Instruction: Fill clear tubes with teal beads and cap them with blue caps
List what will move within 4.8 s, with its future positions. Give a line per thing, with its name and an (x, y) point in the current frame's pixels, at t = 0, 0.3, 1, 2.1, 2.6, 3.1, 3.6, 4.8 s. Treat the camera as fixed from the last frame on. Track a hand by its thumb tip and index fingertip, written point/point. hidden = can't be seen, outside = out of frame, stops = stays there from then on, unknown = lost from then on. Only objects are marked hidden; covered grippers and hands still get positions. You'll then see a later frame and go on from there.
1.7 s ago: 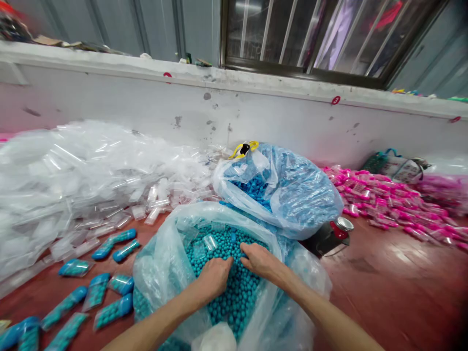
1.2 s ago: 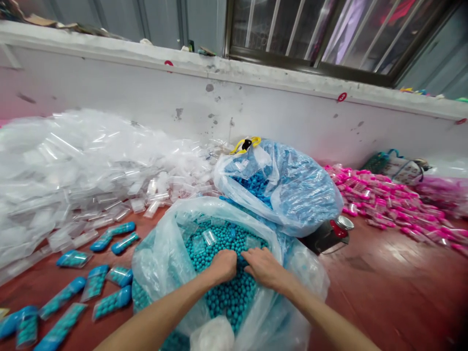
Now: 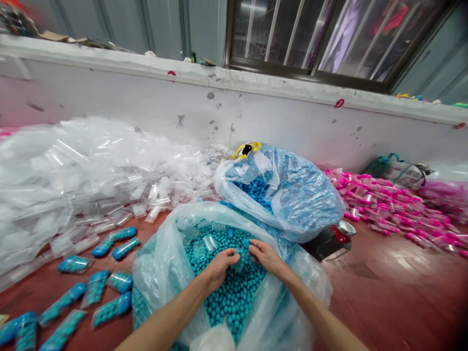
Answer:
clear plastic tube: (240, 259) (236, 266) (231, 268) (225, 280) (228, 272) (229, 274) (229, 280) (82, 292)
blue tube cap: (246, 244) (240, 250) (235, 254) (230, 269) (228, 257) (229, 257) (228, 264) (97, 276)
clear plastic tube: (211, 243) (211, 243) (211, 243) (211, 243) (211, 243) (211, 243) (211, 243) (216, 259)
left hand: (243, 256)/(241, 257) (242, 257)/(238, 259) (238, 261)/(239, 251) (231, 271)/(232, 259) (232, 265)/(228, 247) (232, 268)/(230, 246) (229, 269)/(234, 261) (213, 259)/(216, 256)
right hand: (249, 247)/(242, 247) (247, 251)/(238, 244) (241, 252)/(237, 261) (238, 270)/(234, 245) (224, 297)/(231, 247) (224, 288)/(232, 250) (220, 291)/(227, 258) (246, 263)/(241, 258)

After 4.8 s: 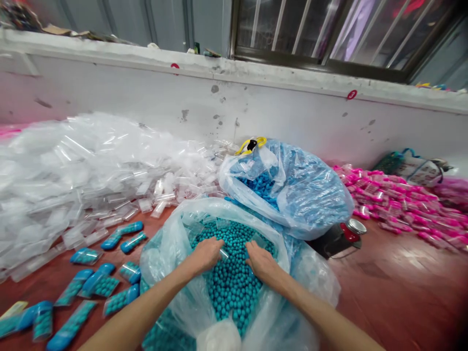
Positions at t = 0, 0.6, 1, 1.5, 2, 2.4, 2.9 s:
clear plastic tube: (222, 254) (237, 260) (236, 257) (237, 255) (237, 260) (235, 265) (234, 268)
blue tube cap: hidden hidden (252, 243) (247, 244) (241, 248) (239, 252) (236, 254)
left hand: (218, 254)/(221, 251) (243, 264)/(242, 261) (242, 256)/(238, 253) (242, 250)/(237, 252) (242, 253)/(239, 244) (242, 255)/(238, 244) (239, 258)/(236, 250)
right hand: (251, 260)/(246, 254) (252, 254)/(247, 250) (254, 249)/(249, 241) (259, 252)/(249, 243) (249, 249)/(239, 250) (246, 255)/(242, 264) (245, 247)/(242, 234)

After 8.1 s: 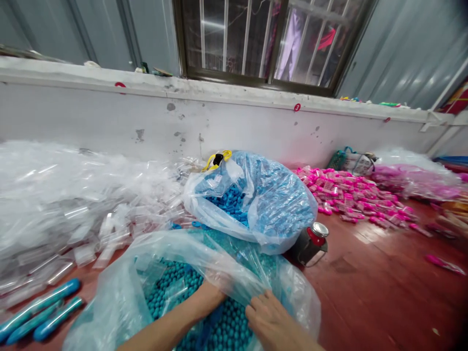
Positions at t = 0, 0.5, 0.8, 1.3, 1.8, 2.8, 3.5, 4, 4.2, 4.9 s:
clear plastic tube: hidden (194, 322) (194, 322) hidden hidden hidden hidden (210, 303) (210, 307) (218, 300)
translucent bag of teal beads: (197, 304) (198, 317) (198, 326) (199, 343) stops

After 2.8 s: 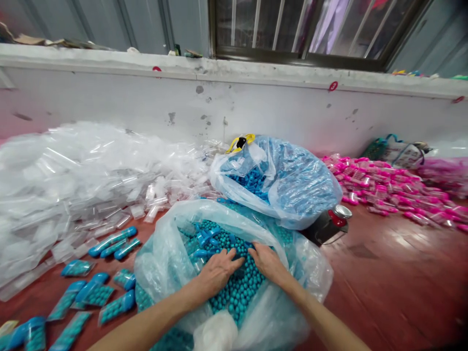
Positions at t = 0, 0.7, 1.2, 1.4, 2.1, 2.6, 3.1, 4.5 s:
clear plastic tube: hidden hidden (231, 260) (230, 263) (236, 259) (236, 261) (234, 263) (234, 277)
blue tube cap: hidden hidden hidden (245, 247) (244, 249) (238, 247) (236, 251) (234, 262)

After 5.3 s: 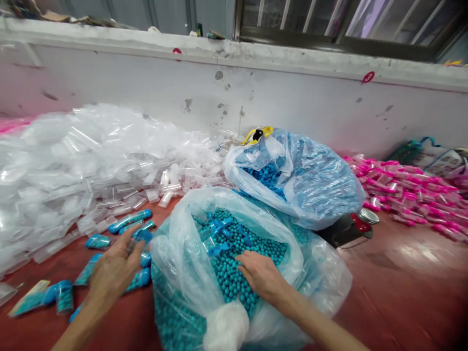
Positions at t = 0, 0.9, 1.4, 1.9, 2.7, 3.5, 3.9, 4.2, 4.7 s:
clear plastic tube: (136, 242) (125, 243) stops
blue tube cap: (144, 235) (119, 242) stops
clear plastic tube: (209, 242) (226, 249) (233, 253) (230, 250) (233, 258) (245, 256) (244, 256) (243, 255) (242, 259)
blue tube cap: hidden hidden hidden hidden hidden (261, 243) (249, 244) (249, 242) (246, 247)
left hand: (137, 239)/(135, 224) (227, 257)/(239, 253) (230, 258)/(236, 255) (226, 257)/(230, 247) (230, 268)/(233, 267) (256, 252)/(250, 255) (253, 252)/(246, 254) (250, 249)/(244, 249) (249, 251)/(245, 241)
right hand: (241, 265)/(237, 265) (257, 248)/(250, 235) (252, 258)/(242, 256) (250, 250)/(239, 244) (253, 259)/(250, 260) (269, 249)/(261, 239) (257, 248)/(249, 241) (256, 245)/(249, 239) (254, 250)/(247, 260)

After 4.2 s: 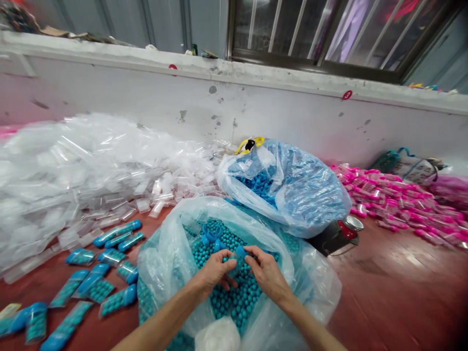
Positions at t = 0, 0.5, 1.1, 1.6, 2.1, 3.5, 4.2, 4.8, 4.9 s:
clear plastic tube: (234, 266) (233, 270) (234, 271) (233, 270) (233, 276) (232, 273) stops
blue tube cap: (241, 253) (238, 257) (237, 258) (238, 257) (233, 259) stops
left hand: (241, 260)/(236, 260) (241, 261)/(236, 251) (239, 264)/(238, 253) (237, 265)/(236, 250) (238, 267)/(237, 251) stops
right hand: (247, 255)/(241, 249) (245, 261)/(238, 271) (245, 266)/(239, 272) (236, 272)/(235, 248) (229, 288)/(234, 250) (239, 263)/(234, 254) (239, 261)/(235, 255) (239, 262)/(233, 256) (239, 265)/(233, 258)

